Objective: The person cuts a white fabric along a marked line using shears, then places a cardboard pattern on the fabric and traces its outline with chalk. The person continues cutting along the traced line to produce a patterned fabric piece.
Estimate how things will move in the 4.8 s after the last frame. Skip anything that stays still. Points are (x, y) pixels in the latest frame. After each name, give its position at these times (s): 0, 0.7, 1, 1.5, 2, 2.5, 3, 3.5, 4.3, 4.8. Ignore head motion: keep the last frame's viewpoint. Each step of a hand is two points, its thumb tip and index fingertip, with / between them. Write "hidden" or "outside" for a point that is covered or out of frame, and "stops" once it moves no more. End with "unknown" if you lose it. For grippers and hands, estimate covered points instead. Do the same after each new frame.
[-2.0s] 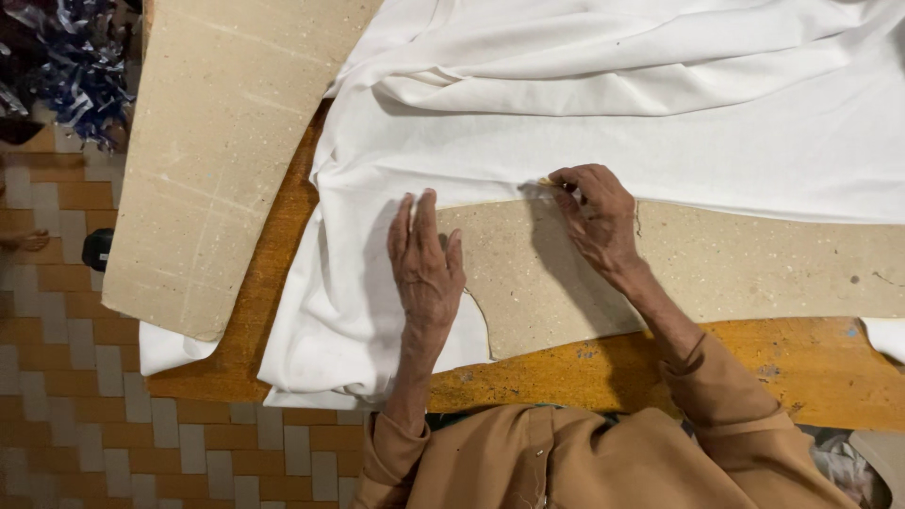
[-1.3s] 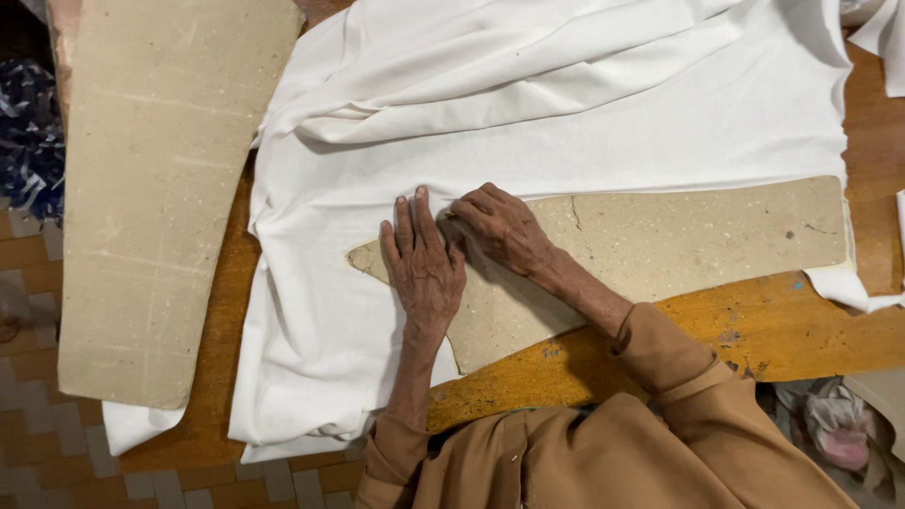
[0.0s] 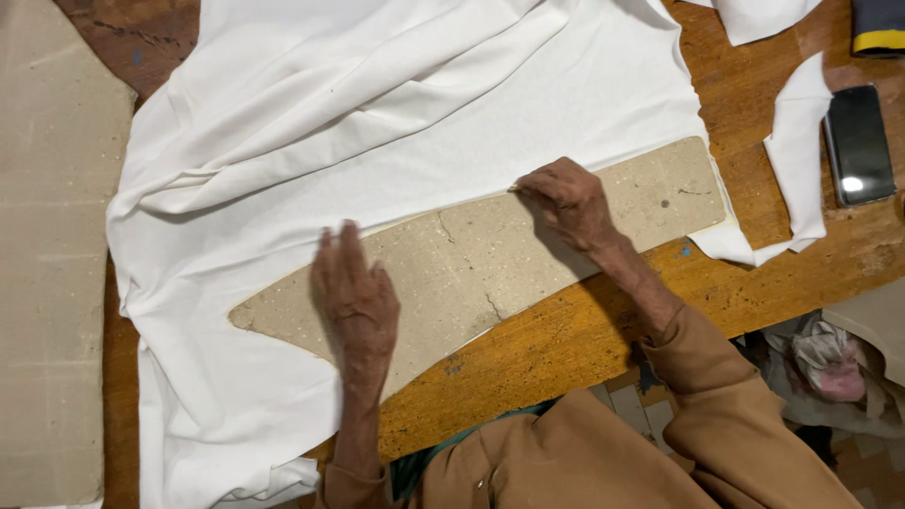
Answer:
yellow tailor's chalk: (513, 189) (587, 174) (599, 170) (773, 133) (774, 162) (631, 144) (660, 102) (709, 229) (686, 238) (707, 253)
left hand: (382, 265)/(356, 229) (484, 239)/(472, 201) (484, 238)/(472, 200) (492, 229)/(478, 193) (486, 226)/(475, 193) (635, 175)/(615, 133) (631, 177)/(618, 132) (630, 257)/(601, 166) (591, 167)/(585, 166) (594, 170)/(588, 166)
right hand: (519, 190)/(522, 183) (584, 175)/(585, 172) (605, 171)/(605, 170) (777, 139)/(786, 138) (773, 171)/(783, 150) (636, 143)/(632, 138) (663, 110)/(662, 101) (708, 237)/(710, 223) (679, 243)/(687, 234) (706, 249)/(704, 243)

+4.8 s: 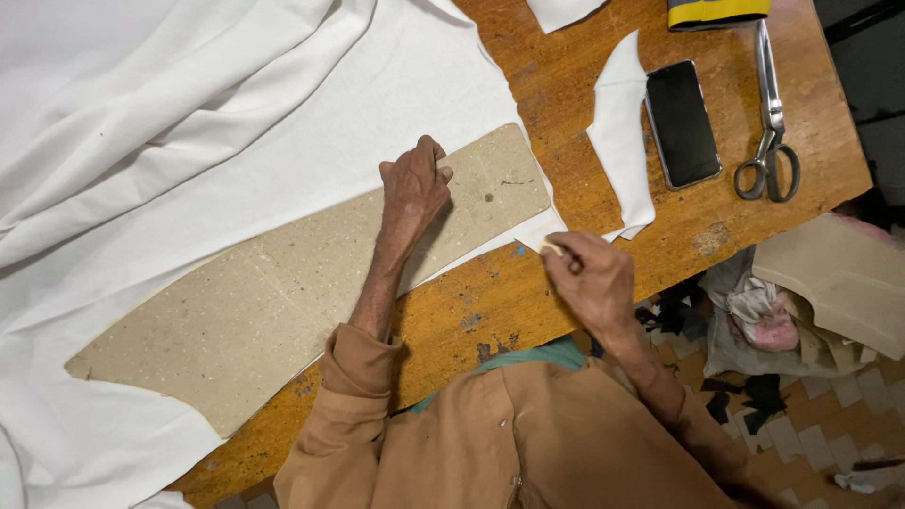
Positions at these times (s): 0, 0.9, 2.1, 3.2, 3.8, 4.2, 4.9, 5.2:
long curved cardboard pattern: (308, 277) (354, 269) outside hidden hidden hidden hidden hidden
yellow tailor's chalk: (552, 247) (603, 201) (603, 201) hidden hidden hidden hidden hidden
metal tailor's shears: (772, 122) (771, 124) (739, 192) (475, 300) (406, 394) (431, 382) (370, 453) (259, 496)
large white fabric: (219, 184) (219, 184) (219, 184) (219, 184) (219, 184) (219, 184) (234, 254) (243, 254)
left hand: (448, 169)/(441, 166) (393, 210)/(365, 195) (590, 12)/outside (156, 419)/(90, 438) (205, 333)/(202, 336) (198, 401)/(206, 407) (214, 440)/(207, 431) (239, 431)/(223, 412)
right hand: (552, 243)/(553, 236) (762, 184)/(770, 169) (722, 220)/(726, 222) (507, 327)/(508, 332) (447, 415)/(459, 413) (470, 402)/(478, 402) (409, 457)/(439, 457) (321, 480)/(349, 503)

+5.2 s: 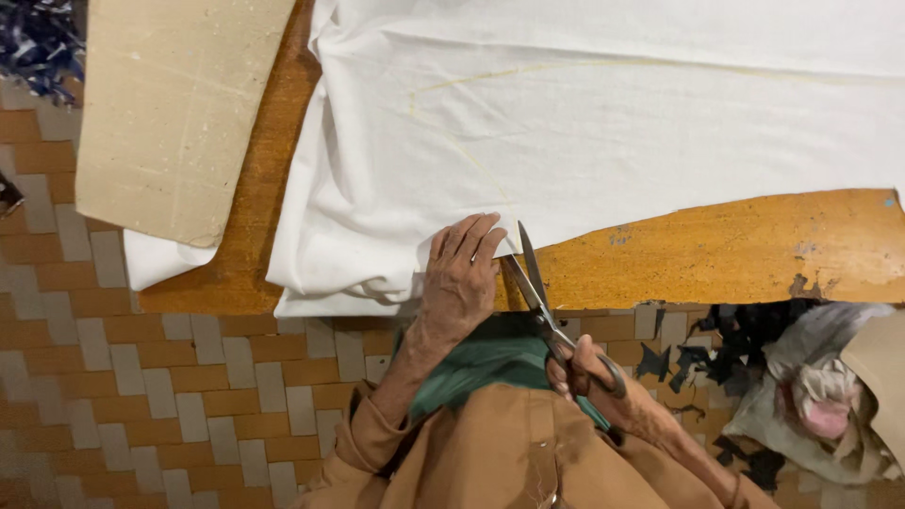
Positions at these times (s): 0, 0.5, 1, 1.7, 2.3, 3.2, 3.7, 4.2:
metal tailor's shears: (547, 324) (528, 315) (527, 306) (535, 301) (533, 261) (543, 249) (552, 243) (527, 225)
large white fabric: (601, 85) (592, 98) (586, 96) (594, 87) (599, 77) (595, 70) stops
left hand: (494, 261)/(499, 233) (500, 264)/(503, 255) (499, 267)/(503, 255) (491, 258)/(493, 241) (490, 264)/(495, 249) (490, 272)/(494, 250) stops
right hand: (590, 339)/(570, 378) (545, 346)/(522, 366) (530, 335)/(523, 361) (531, 344)/(539, 365) (544, 288)/(550, 317) (554, 279)/(581, 303) (574, 275)/(589, 296) (545, 251)/(562, 277)

